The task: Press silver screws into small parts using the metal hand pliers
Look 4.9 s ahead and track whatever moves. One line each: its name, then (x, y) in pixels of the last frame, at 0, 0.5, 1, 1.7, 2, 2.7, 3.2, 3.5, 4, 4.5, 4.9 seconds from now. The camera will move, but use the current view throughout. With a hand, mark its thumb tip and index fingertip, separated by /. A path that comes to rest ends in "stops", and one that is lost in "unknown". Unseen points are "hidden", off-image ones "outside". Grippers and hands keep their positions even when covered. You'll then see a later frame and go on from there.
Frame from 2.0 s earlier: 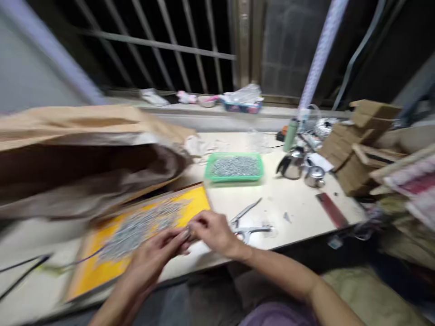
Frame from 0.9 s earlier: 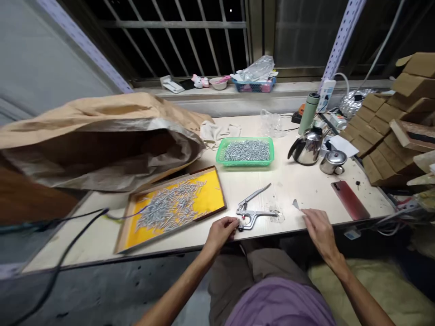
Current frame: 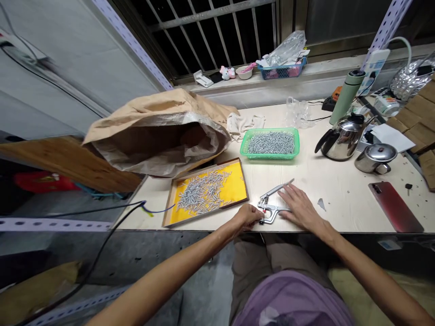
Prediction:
metal hand pliers: (273, 206) (272, 205) (282, 205) (284, 202) (268, 211) (268, 201) (267, 199) (266, 202) (271, 210) (269, 208) (272, 207)
silver screw: (263, 215) (263, 214) (262, 217) (261, 221) (261, 222) hidden hidden hidden (262, 152) hidden hidden
silver screw: hidden hidden hidden hidden hidden hidden (239, 199) (243, 202) (249, 207) (255, 213) (262, 216)
left hand: (269, 215)/(258, 219) (267, 214)/(256, 220) (282, 213)/(283, 195) (284, 213)/(281, 197) (245, 185)/(248, 184) (239, 180)/(241, 183) (239, 202)/(240, 205) (252, 231)/(256, 234) (256, 232)/(259, 236) (256, 214)/(256, 216) (263, 214)/(260, 220)
right hand: (281, 210)/(278, 193) (285, 210)/(282, 196) (287, 212)/(282, 198) (288, 206)/(285, 197) (269, 192)/(265, 189) (261, 223)/(263, 225) (259, 221)/(262, 224) (259, 219)/(261, 222) (263, 153)/(262, 148) (278, 191)/(274, 190) (284, 211)/(280, 207)

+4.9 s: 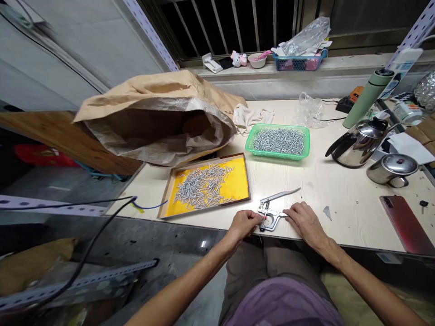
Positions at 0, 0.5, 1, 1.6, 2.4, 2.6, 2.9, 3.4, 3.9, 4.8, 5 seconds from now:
metal hand pliers: (275, 209) (274, 209) (274, 210) (274, 212) (275, 213) (279, 211) (288, 212) (287, 208) (272, 209) (274, 212) (278, 204)
silver screw: (264, 218) (267, 217) (269, 219) (271, 223) (272, 226) (270, 226) (267, 226) (263, 226) (258, 226) stops
left hand: (265, 217)/(261, 222) (269, 219)/(262, 224) (267, 223)/(261, 228) (269, 225)/(261, 228) (266, 224)/(260, 231) (273, 217)/(271, 214) (286, 219)/(287, 208) (286, 214)/(287, 207) (297, 233)/(300, 220) (225, 173)/(227, 176) (230, 175)/(233, 178)
right hand: (287, 215)/(283, 211) (287, 214)/(285, 213) (287, 214)/(286, 216) (287, 224)/(281, 192) (288, 220)/(289, 202) (288, 219)/(289, 206) (292, 221)/(291, 209) (291, 212)/(292, 209) (288, 192)/(287, 193) (284, 217)/(280, 217) (289, 210)/(285, 210)

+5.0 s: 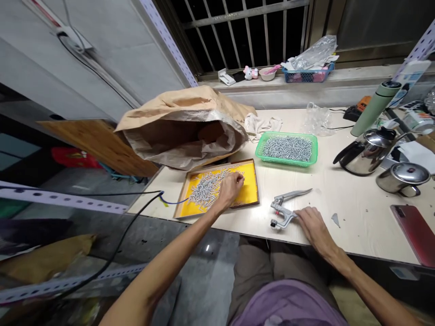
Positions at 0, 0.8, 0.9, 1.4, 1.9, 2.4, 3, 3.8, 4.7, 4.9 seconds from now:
metal hand pliers: (286, 209) (288, 201) (287, 202) (287, 204) (286, 205) (287, 204) (286, 206) (299, 206) (285, 211) (284, 211)
silver screw: (241, 178) (270, 211) (273, 210) (278, 212) (278, 214) (277, 214) (277, 216) hidden (275, 226) (275, 226)
left hand: (241, 180)/(243, 182) (275, 213)/(269, 211) (278, 213)/(273, 211) (282, 209)/(276, 213) (283, 212)/(275, 217) (281, 212)/(274, 218) (283, 211)/(273, 219) (296, 215)/(297, 197) (306, 231)/(312, 221) (305, 231)/(307, 222)
right hand: (298, 216)/(293, 215) (278, 224)/(278, 229) (282, 201)/(279, 204) (298, 208)/(297, 206) (305, 209)/(299, 212) (298, 215)/(296, 186) (299, 210)/(292, 193) (304, 217)/(300, 197) (303, 198)/(301, 198) (300, 196)/(299, 195)

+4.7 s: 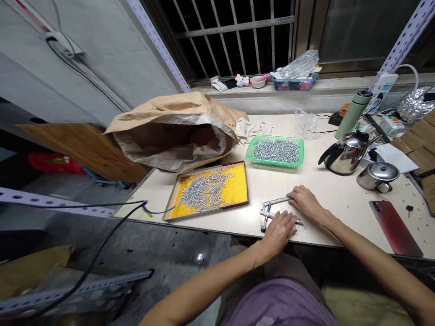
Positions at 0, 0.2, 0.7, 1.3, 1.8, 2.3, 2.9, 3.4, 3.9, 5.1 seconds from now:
left hand: (293, 228)/(298, 218) (291, 228)/(294, 220) (265, 221)/(261, 222) (250, 152)/(250, 146) (232, 173)/(232, 175) (229, 176)/(232, 179) (267, 217)/(262, 220) (264, 220)/(262, 226) (264, 222)/(263, 226) (264, 225)/(260, 226)
right hand: (290, 197)/(289, 197) (288, 195)/(287, 194) (282, 218)/(278, 214) (284, 216)/(278, 215) (283, 217)/(277, 213) (284, 217)/(277, 213) (284, 218)/(278, 214) stops

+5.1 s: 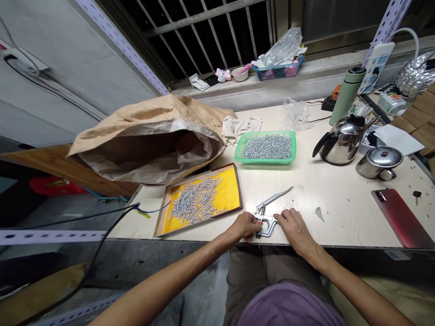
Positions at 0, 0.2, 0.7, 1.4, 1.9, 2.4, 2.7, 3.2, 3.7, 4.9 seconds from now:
metal hand pliers: (269, 215) (269, 213) (269, 215) (269, 215) (273, 214) (284, 214) (283, 217) (270, 219) stops
left hand: (260, 229)/(256, 231) (262, 228)/(257, 232) (259, 229)/(259, 232) (259, 229)/(260, 232) (266, 223)/(266, 219) (281, 225)/(281, 209) (280, 221)/(278, 218) (262, 212)/(263, 201) (258, 231)/(256, 232) (214, 186)/(217, 188)
right hand: (282, 222)/(275, 217) (282, 222)/(274, 217) (281, 223)/(274, 215) (285, 225)/(277, 194) (285, 220)/(282, 205) (289, 224)/(288, 207) (287, 219)/(288, 219) (278, 216)/(274, 210) (274, 221)/(269, 219) (277, 221)/(269, 218)

